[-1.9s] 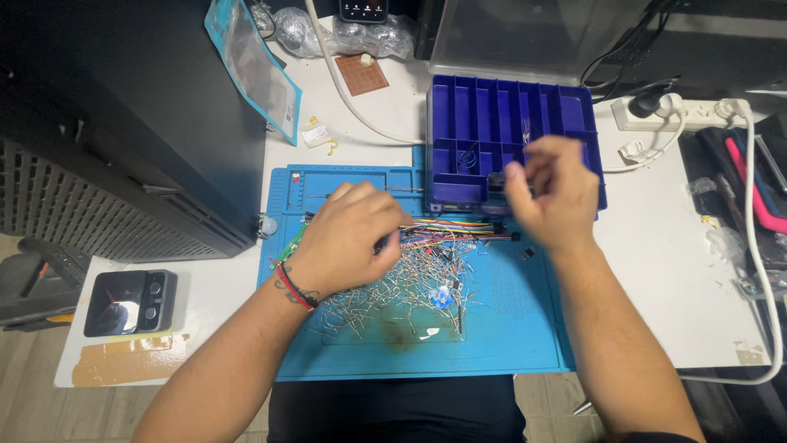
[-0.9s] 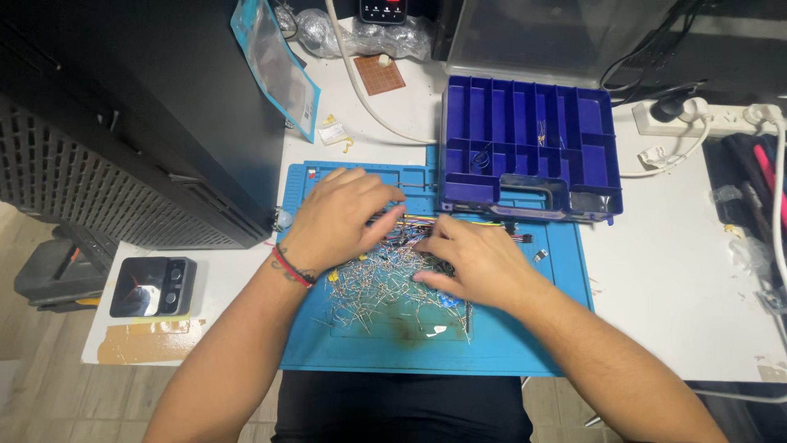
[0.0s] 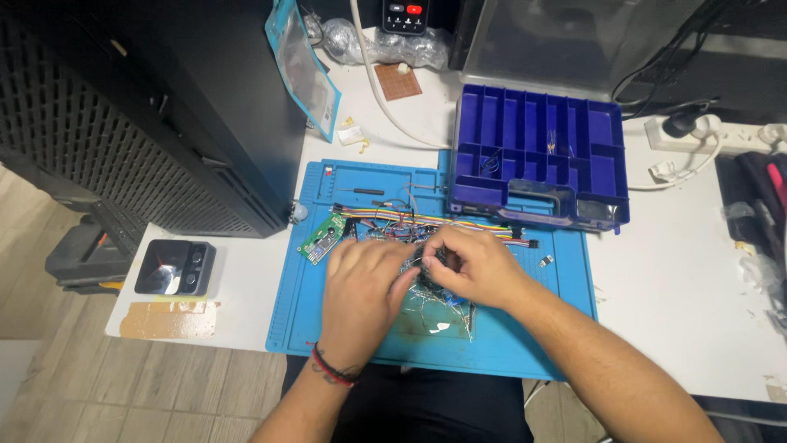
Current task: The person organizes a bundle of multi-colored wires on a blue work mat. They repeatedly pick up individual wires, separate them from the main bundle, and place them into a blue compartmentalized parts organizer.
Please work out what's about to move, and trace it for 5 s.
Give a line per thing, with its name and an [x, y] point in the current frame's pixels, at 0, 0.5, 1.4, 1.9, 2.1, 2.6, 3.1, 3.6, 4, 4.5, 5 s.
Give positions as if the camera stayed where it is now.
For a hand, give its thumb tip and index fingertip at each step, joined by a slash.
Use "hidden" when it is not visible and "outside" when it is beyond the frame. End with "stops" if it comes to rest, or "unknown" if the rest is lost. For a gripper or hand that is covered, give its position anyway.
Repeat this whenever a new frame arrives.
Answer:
small resistor with wire leads: [422, 255] [440, 245] [435, 232] [436, 234] [433, 235] [430, 229] [440, 233] stops
left hand: [419, 272]/[416, 248] [431, 251]/[431, 247] [425, 234]/[431, 224] [428, 234]/[437, 230] [428, 234]/[435, 230] [424, 232]/[428, 223] [438, 239]/[436, 228] [431, 235]/[431, 237] [428, 235]/[430, 237] [427, 237]/[429, 239] [429, 236]/[438, 232]
right hand: [424, 263]/[430, 260] [441, 237]/[445, 238] [439, 232]/[437, 232] [439, 233]/[441, 232] [433, 234]/[435, 231] [436, 231]/[433, 228] [444, 232]/[445, 228] [439, 236]/[443, 232] stops

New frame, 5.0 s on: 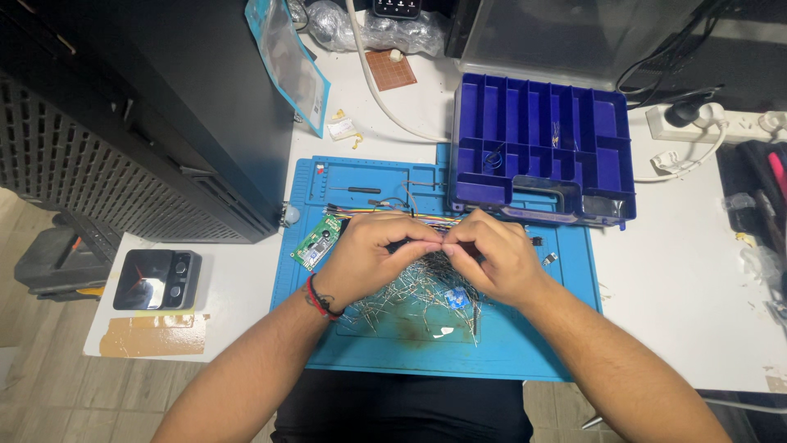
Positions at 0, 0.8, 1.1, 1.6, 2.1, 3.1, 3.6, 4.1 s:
small resistor with wire leads: [443, 245] [443, 241] [441, 242] [440, 227] [570, 115] hidden hidden hidden
left hand: [435, 244]/[444, 239] [433, 240]/[445, 241] [433, 241]/[444, 242] [426, 228]/[435, 226] [418, 220]/[422, 220] [425, 265]/[419, 259] [423, 238]/[426, 242] [436, 244]/[441, 239]
right hand: [446, 244]/[446, 243] [446, 239]/[446, 241] [446, 240]/[444, 242] [453, 223]/[449, 222] [569, 128]/[578, 126] [434, 288]/[442, 261] [440, 254]/[438, 241] [450, 243]/[450, 240]

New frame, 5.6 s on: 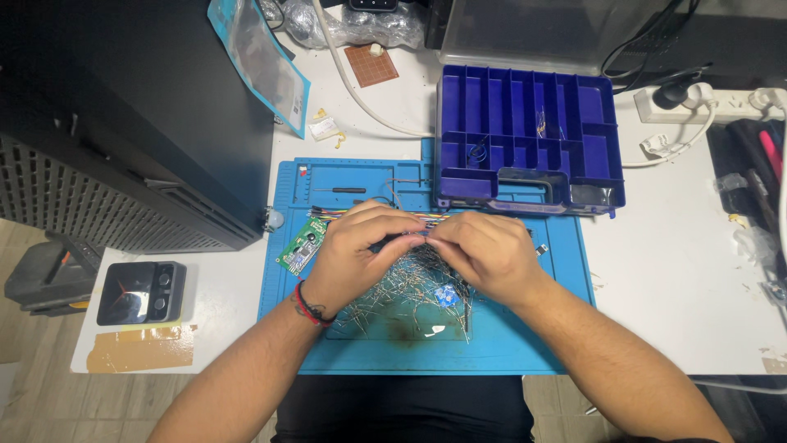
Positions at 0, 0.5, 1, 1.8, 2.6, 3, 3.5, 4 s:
left hand: [422, 236]/[427, 230] [423, 242]/[430, 240] [423, 242]/[429, 237] [423, 241]/[430, 235] [425, 245]/[430, 240] [414, 245]/[412, 241] [417, 245]/[422, 243] [416, 247]/[421, 246]

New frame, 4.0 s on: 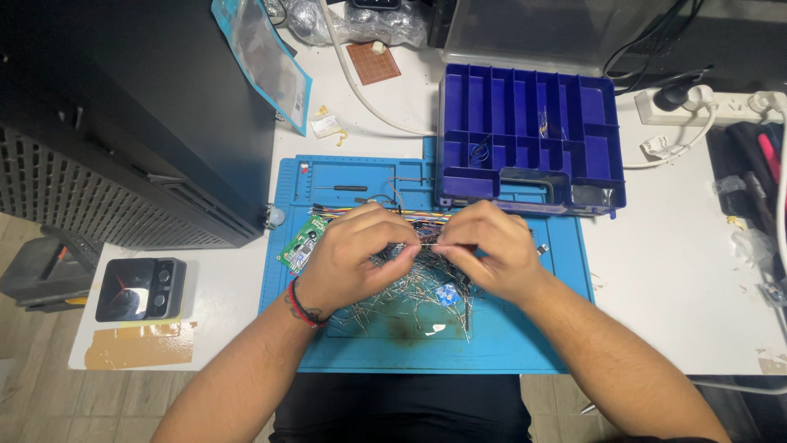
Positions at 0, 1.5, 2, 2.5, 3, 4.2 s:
left hand: [419, 245]/[424, 245] [407, 240]/[417, 233] [402, 259]/[404, 248] [402, 256]/[405, 246] [413, 246]/[410, 243] [430, 236]/[436, 229]
right hand: [436, 242]/[435, 243] [527, 161]/[527, 138] [429, 267]/[425, 245] [426, 259]/[427, 255] [425, 258]/[427, 246] [443, 233]/[442, 225]

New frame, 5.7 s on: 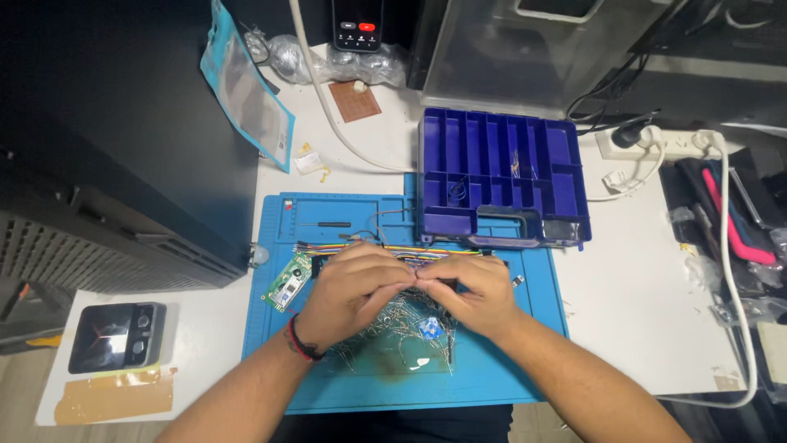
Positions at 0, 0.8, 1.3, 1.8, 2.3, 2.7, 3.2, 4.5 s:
small resistor with wire leads: [416, 281] [419, 283] [421, 286] [421, 286] [420, 286] [420, 286] [457, 254] [419, 283]
left hand: [407, 280]/[417, 279] [411, 285]/[420, 281] [415, 287]/[423, 284] [414, 289]/[424, 283] [415, 289]/[425, 281] [413, 287]/[424, 286] [398, 265]/[404, 262] [415, 282]/[421, 276]
right hand: [419, 278]/[419, 280] [418, 280]/[423, 280] [416, 282]/[424, 285] [418, 281]/[424, 282] [422, 279]/[425, 282] [420, 282]/[422, 284] [461, 246]/[466, 248] [420, 279]/[422, 282]

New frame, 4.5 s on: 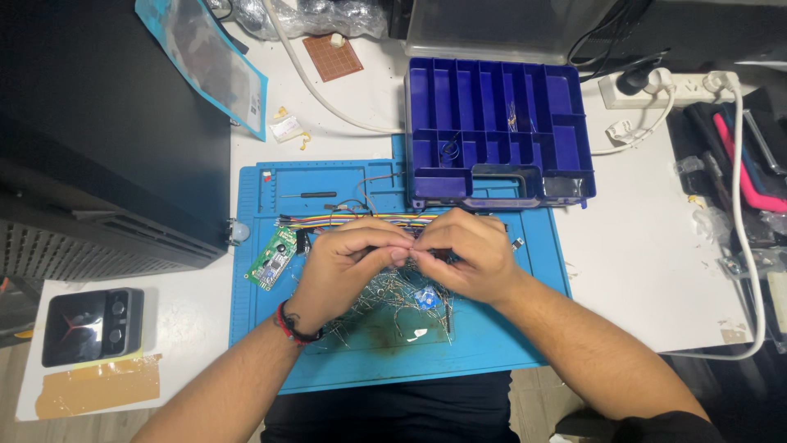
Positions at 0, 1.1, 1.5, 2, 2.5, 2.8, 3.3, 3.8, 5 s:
small resistor with wire leads: [409, 252] [529, 110] hidden hidden hidden hidden hidden hidden hidden
thin dark jumper wire: hidden hidden hidden hidden hidden hidden [404, 226] [412, 225] [369, 243]
left hand: [406, 251]/[412, 244] [386, 236]/[392, 222] [363, 224]/[366, 213] [367, 265]/[371, 244] [354, 247]/[359, 229] [383, 249]/[376, 240] [385, 243]/[384, 231] [393, 251]/[397, 240] [323, 215]/[331, 191]
right hand: [411, 247]/[413, 251] [532, 120]/[539, 110] [538, 135]/[596, 87] [413, 248]/[405, 243] [420, 237]/[411, 217] [402, 246]/[387, 211] [424, 220]/[415, 218] [441, 209]/[429, 216] [392, 303]/[395, 291]

